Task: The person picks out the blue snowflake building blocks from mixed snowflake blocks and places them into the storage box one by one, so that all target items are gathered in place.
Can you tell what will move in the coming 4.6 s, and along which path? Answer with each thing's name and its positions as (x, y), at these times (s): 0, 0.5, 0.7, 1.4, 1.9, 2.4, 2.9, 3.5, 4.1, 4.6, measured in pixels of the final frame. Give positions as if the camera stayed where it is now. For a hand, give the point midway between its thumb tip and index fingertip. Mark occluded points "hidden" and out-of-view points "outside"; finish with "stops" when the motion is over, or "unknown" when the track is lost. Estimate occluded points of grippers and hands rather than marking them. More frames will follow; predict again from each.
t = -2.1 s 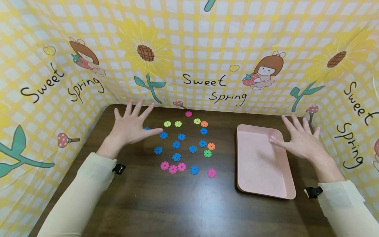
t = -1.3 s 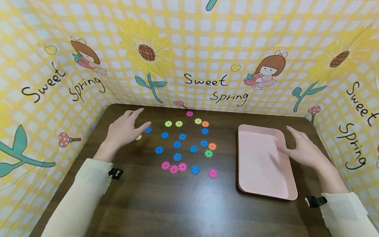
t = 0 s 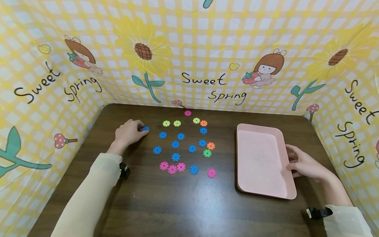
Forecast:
pink plastic tray: (265, 161) (261, 158) stops
blue snowflake block: (145, 129) (145, 129) (144, 129) (148, 125) (170, 125) (192, 135) (213, 145) (238, 159) (244, 168) (244, 168)
left hand: (140, 129) (141, 129) (140, 129) (144, 125) (165, 125) (188, 135) (209, 144) (233, 158) (240, 168) (239, 168)
right hand: (277, 155) (272, 152) stops

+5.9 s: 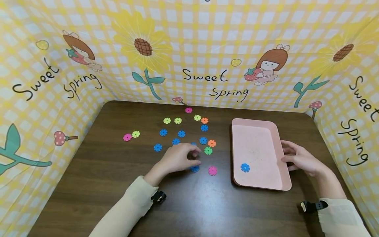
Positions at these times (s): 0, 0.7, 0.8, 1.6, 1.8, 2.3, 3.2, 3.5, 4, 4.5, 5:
blue snowflake block: (195, 169) (195, 167) (195, 167) (196, 168) (196, 166) (203, 163) (229, 155) (238, 155) (244, 156) stops
left hand: (195, 158) (191, 166) (191, 166) (191, 167) (192, 166) (198, 162) (224, 154) (232, 154) (238, 156) stops

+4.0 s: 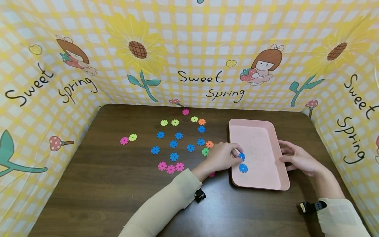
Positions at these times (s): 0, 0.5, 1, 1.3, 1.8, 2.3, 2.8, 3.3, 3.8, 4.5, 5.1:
blue snowflake block: (190, 148) (190, 148) (190, 148) (190, 148) (190, 148) (190, 148) (190, 148) (191, 148) (191, 148) (191, 148) (203, 144)
left hand: (235, 156) (236, 157) (237, 157) (235, 153) (221, 148) (194, 144) (185, 148) (185, 148) (185, 148) (186, 147) (198, 144)

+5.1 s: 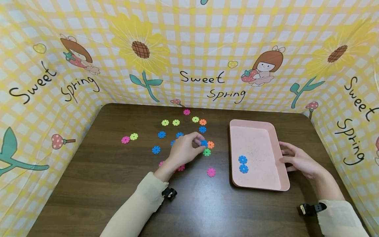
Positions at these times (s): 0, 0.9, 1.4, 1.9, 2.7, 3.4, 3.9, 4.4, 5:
blue snowflake block: (204, 144) (239, 145) (243, 148) (243, 151) stops
left hand: (199, 144) (233, 145) (237, 147) (236, 148) (213, 139) (196, 141) (197, 141) stops

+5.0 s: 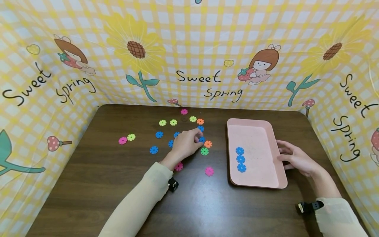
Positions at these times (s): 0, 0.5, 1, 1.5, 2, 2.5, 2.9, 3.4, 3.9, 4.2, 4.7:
blue snowflake block: (202, 140) (217, 138) (232, 137) (240, 139) (240, 142) stops
left hand: (197, 140) (210, 137) (224, 136) (232, 136) (232, 140) (233, 140) (228, 133) (209, 125) (195, 127) stops

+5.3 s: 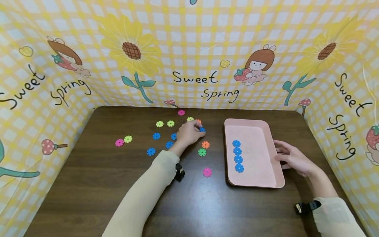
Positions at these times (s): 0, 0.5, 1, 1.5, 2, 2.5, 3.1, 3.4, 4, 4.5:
blue snowflake block: (202, 130) (215, 126) (231, 130) (235, 133) (237, 135) stops
left hand: (197, 130) (209, 126) (225, 130) (230, 133) (231, 133) (230, 132) (210, 131) (188, 131) (151, 142) (147, 149)

